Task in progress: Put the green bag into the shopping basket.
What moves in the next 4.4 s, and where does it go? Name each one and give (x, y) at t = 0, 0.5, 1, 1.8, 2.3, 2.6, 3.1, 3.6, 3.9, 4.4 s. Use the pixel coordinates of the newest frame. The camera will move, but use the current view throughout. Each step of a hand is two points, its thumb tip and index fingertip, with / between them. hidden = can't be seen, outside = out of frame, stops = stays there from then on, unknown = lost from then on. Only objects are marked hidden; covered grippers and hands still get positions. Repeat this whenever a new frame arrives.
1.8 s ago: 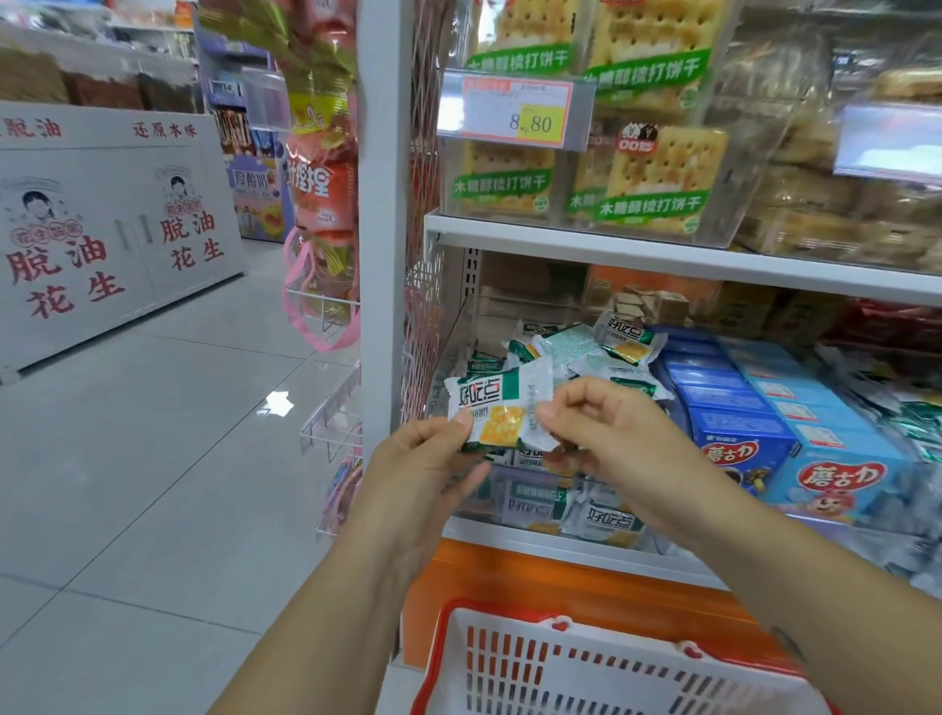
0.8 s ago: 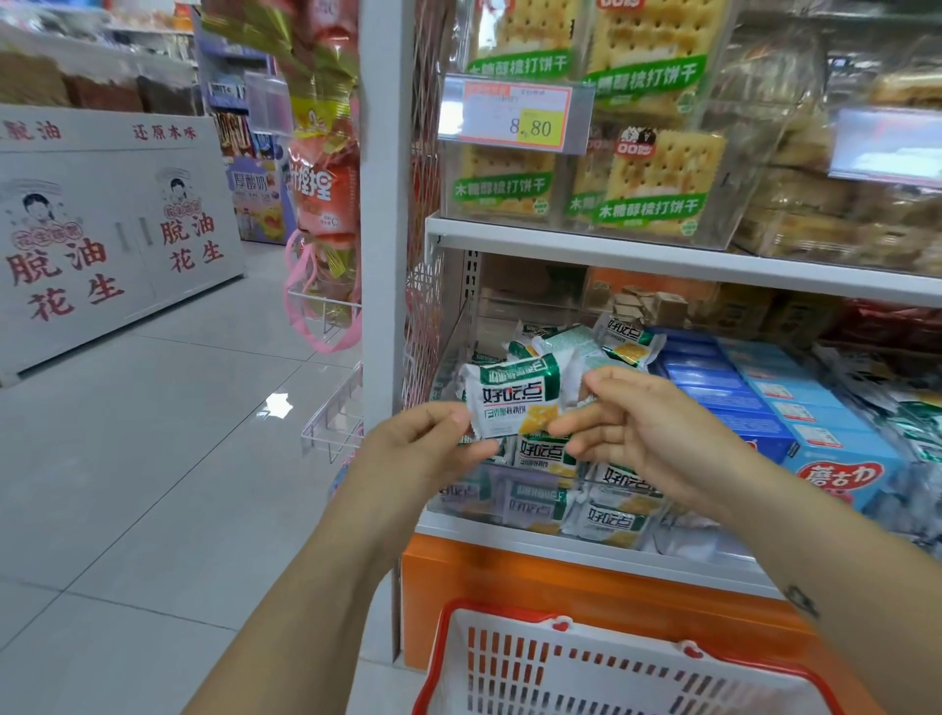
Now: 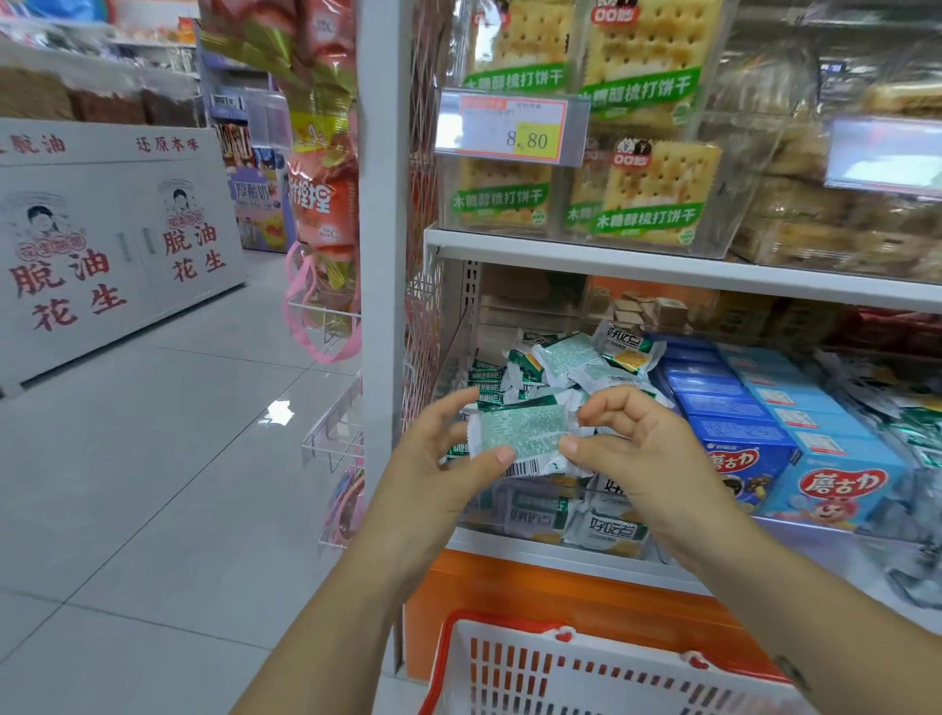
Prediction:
green and white cracker packet: (524, 435) (515, 435) (458, 402) (465, 417) (465, 417) hidden hidden hidden hidden hidden
green and white cracker packet: hidden hidden hidden hidden (432, 376) (438, 419) (428, 398) (444, 401) (445, 399) (454, 412)
left hand: (513, 443)/(487, 380) (470, 426)/(470, 420) (414, 425)/(411, 407) (422, 438)/(425, 416) (423, 409)/(421, 379) (482, 427)/(486, 401) (455, 408)/(465, 397) (454, 413)/(461, 413) (448, 405)/(457, 408) (451, 419)/(466, 418)
right hand: (553, 441)/(574, 420) (510, 447)/(498, 414) (476, 404)/(458, 389) (461, 423)/(469, 401) (477, 361)/(456, 361) (478, 400)/(462, 379) (499, 406)/(511, 387) (494, 428)/(502, 381) (501, 425)/(504, 388) (507, 439)/(495, 408)

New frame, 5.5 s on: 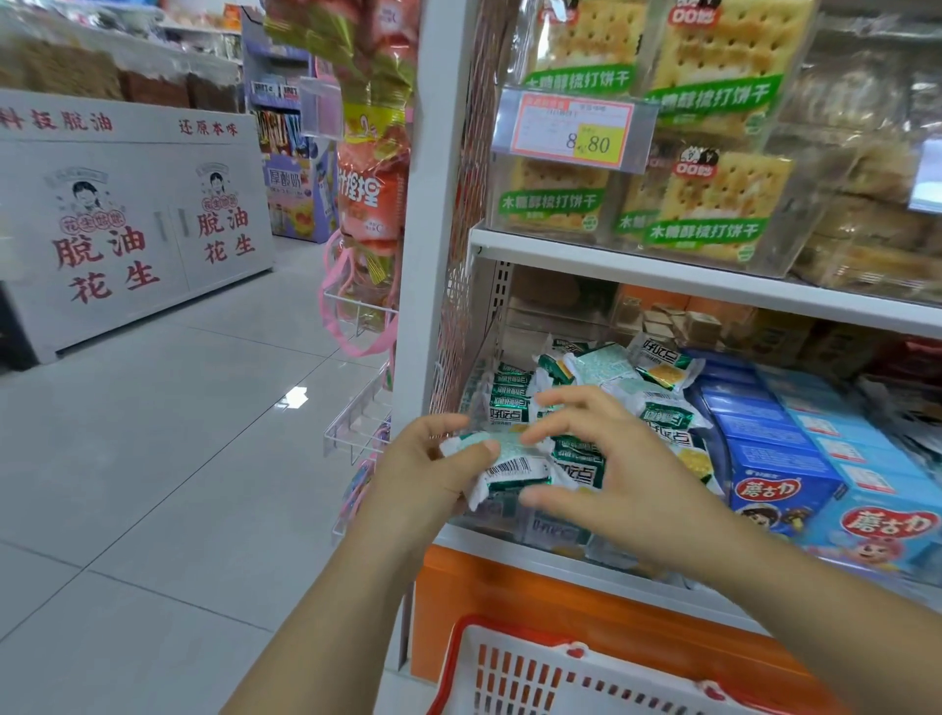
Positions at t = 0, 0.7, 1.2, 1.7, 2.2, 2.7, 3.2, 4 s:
green and white cracker packet: (508, 463) (499, 393) (493, 424) (498, 412) (498, 412) hidden hidden hidden
green and white cracker packet: hidden hidden hidden hidden (489, 382) (520, 420) (535, 415) (535, 422)
left hand: (495, 442)/(478, 418) (441, 427)/(436, 403) (449, 433)/(455, 411) (452, 434)/(456, 414) (460, 416)/(456, 377) (506, 429)/(515, 401) (497, 417)/(502, 425) (491, 396)/(499, 424)
right hand: (512, 490)/(513, 448) (517, 390)/(494, 374) (493, 418)/(496, 415) (491, 404)/(496, 397) (506, 367)/(497, 360) (565, 444)/(562, 420) (571, 390)/(567, 409) (574, 384)/(569, 420)

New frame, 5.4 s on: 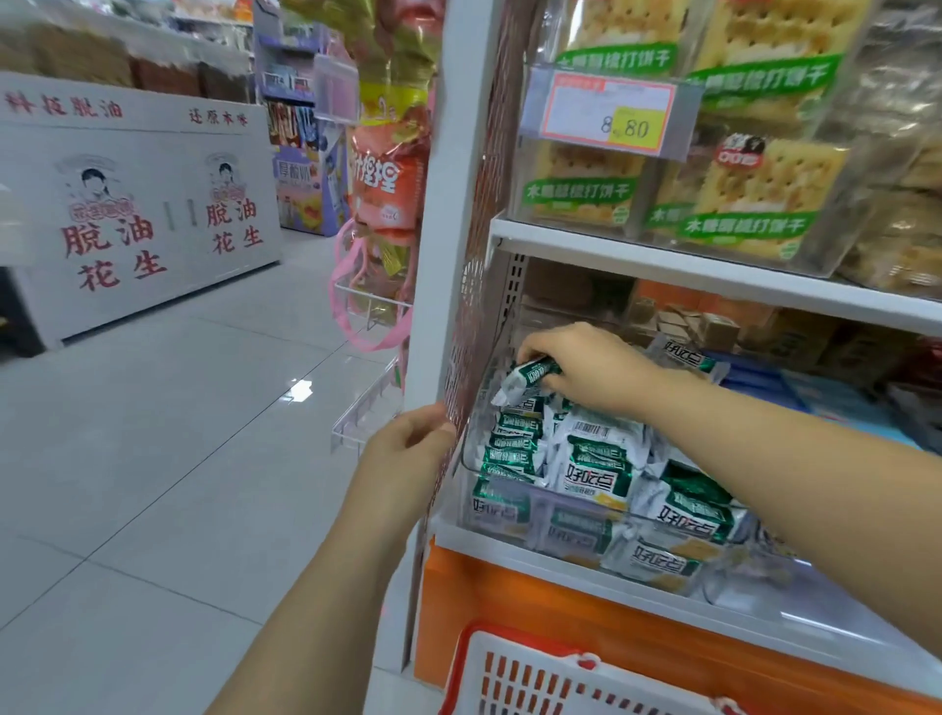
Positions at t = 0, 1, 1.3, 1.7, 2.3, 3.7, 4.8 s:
green and white cracker packet: (525, 380) (523, 400) (520, 397) hidden hidden hidden hidden
green and white cracker packet: hidden hidden hidden (509, 372) (614, 500) (574, 483) (603, 491)
left hand: (448, 423)/(449, 399) (468, 437)/(467, 422) (467, 436)/(466, 421) (461, 428)/(461, 400) (521, 444)/(530, 417) (481, 435)/(495, 446) (530, 442)/(499, 383)
right hand: (545, 375)/(517, 360) (506, 400)/(509, 386) (512, 378)/(507, 377) (535, 368)/(515, 354) (581, 461)/(587, 450) (592, 442)/(586, 442) (586, 474)/(585, 455)

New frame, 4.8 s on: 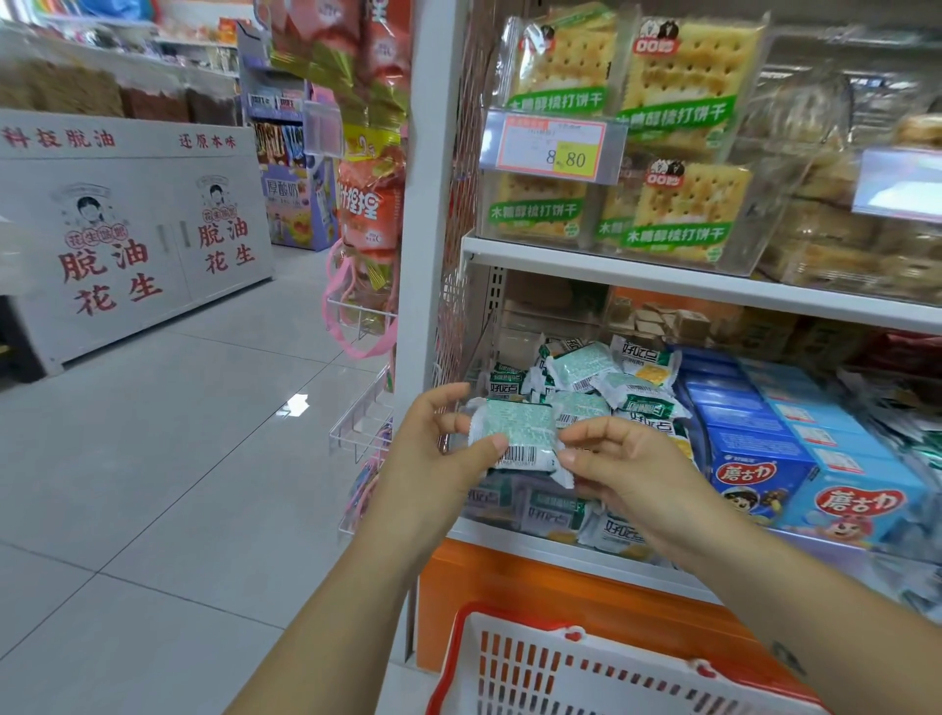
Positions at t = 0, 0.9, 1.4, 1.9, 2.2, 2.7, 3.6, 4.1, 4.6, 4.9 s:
green and white cracker packet: (518, 436) (504, 449) (484, 364) (474, 398) (471, 387) hidden hidden hidden hidden hidden
green and white cracker packet: hidden hidden hidden hidden hidden (467, 385) (809, 636) (877, 631) (874, 656) (893, 640)
left hand: (502, 427)/(474, 378) (504, 442)/(509, 420) (457, 397)/(459, 379) (433, 403)/(458, 388) (458, 412)/(457, 400) (458, 415)/(452, 408) (585, 513)/(573, 504) (700, 563)/(657, 572) (642, 552)/(651, 575) (651, 544)/(666, 576)
right hand: (554, 454)/(552, 437) (509, 453)/(492, 420) (515, 372)/(498, 357) (501, 394)/(497, 387) (501, 379)/(496, 366) (501, 377)/(501, 369) (636, 527)/(629, 460) (749, 565)/(786, 589) (751, 563)/(744, 584) (769, 550)/(763, 585)

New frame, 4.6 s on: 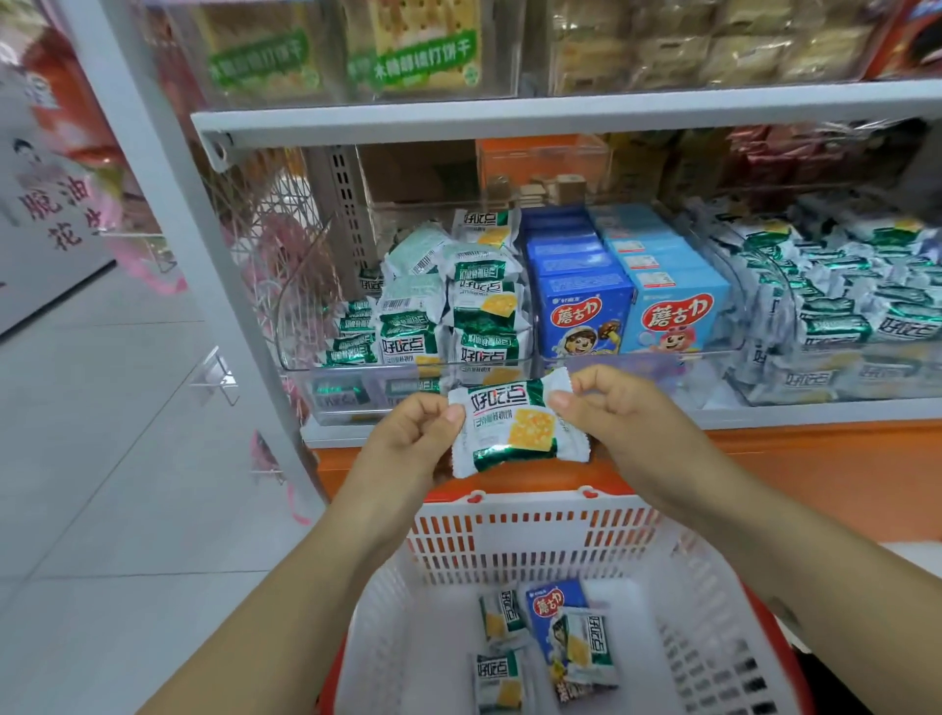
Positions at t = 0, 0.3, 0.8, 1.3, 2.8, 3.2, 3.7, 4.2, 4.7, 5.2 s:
green and white cracker packet: (515, 423) (507, 403) (501, 415) (496, 424) (236, 272) (279, 311) (267, 304) hidden hidden hidden
green and white cracker packet: hidden hidden hidden hidden hidden hidden hidden (346, 258) (309, 307) (336, 330)
left hand: (459, 406)/(470, 424) (449, 394)/(476, 420) (482, 435)/(467, 389) (467, 417)/(462, 383) (261, 317)/(264, 326) (259, 324)/(253, 332) (251, 325)/(249, 331) (258, 325)/(263, 334) (320, 322)/(293, 265) (321, 344)/(343, 334)
right hand: (534, 386)/(547, 408) (557, 371)/(555, 403) (548, 410)/(537, 404) (548, 401)/(547, 380) (356, 260)/(343, 242) (363, 293)/(365, 288) (362, 282)/(358, 274) (351, 242)/(331, 240) (321, 290)/(303, 277) (373, 326)/(394, 322)

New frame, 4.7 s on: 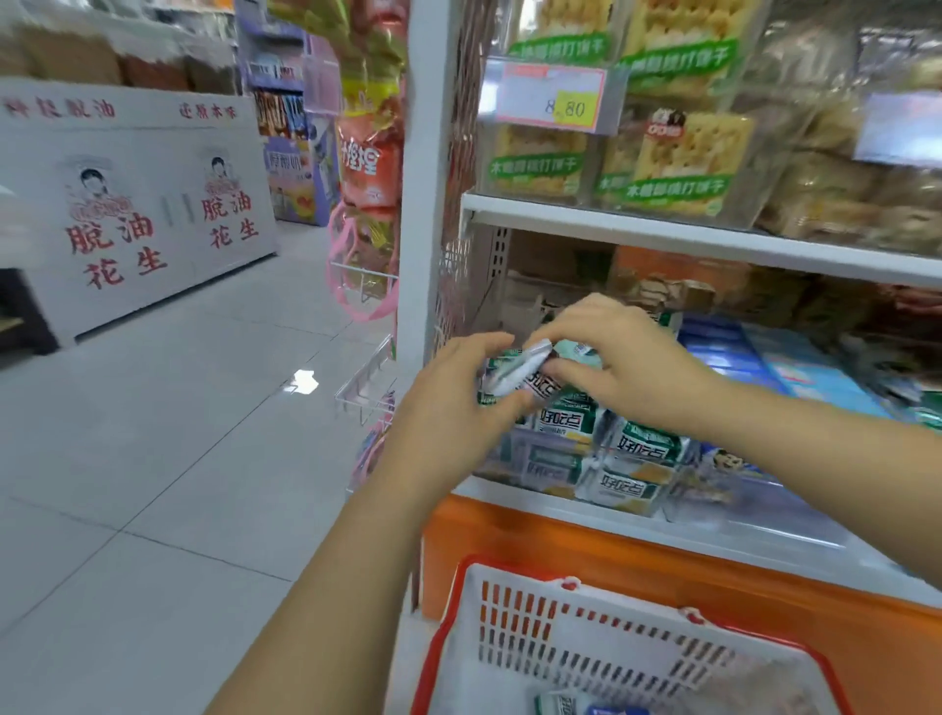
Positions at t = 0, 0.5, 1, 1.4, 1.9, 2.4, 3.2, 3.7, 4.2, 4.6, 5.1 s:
green and white cracker packet: (521, 373) (563, 405) (554, 400) (572, 415) (584, 412) (567, 431) (571, 452) (539, 423) (492, 396) (488, 411) (525, 447)
green and white cracker packet: hidden hidden hidden (649, 356) (649, 356) (649, 356) (649, 356) (649, 356) (639, 349) (610, 373) (561, 413)
left hand: (533, 389)/(515, 333) (551, 415)/(556, 407) (514, 403)/(518, 409) (527, 416)/(537, 428) (525, 437)/(538, 411) (523, 403)/(522, 365) (528, 427)/(535, 414) (532, 410)/(539, 409) (485, 381)/(489, 387) (490, 392)/(477, 382) (548, 396)/(560, 399)
right hand: (538, 361)/(520, 345) (603, 412)/(624, 412) (598, 390)/(606, 403) (607, 410)/(630, 432) (626, 411)/(650, 431) (600, 444)/(616, 437) (581, 485)/(577, 437) (617, 390)/(613, 371) (636, 365)/(628, 327) (611, 349)/(601, 344) (550, 406)/(546, 383)

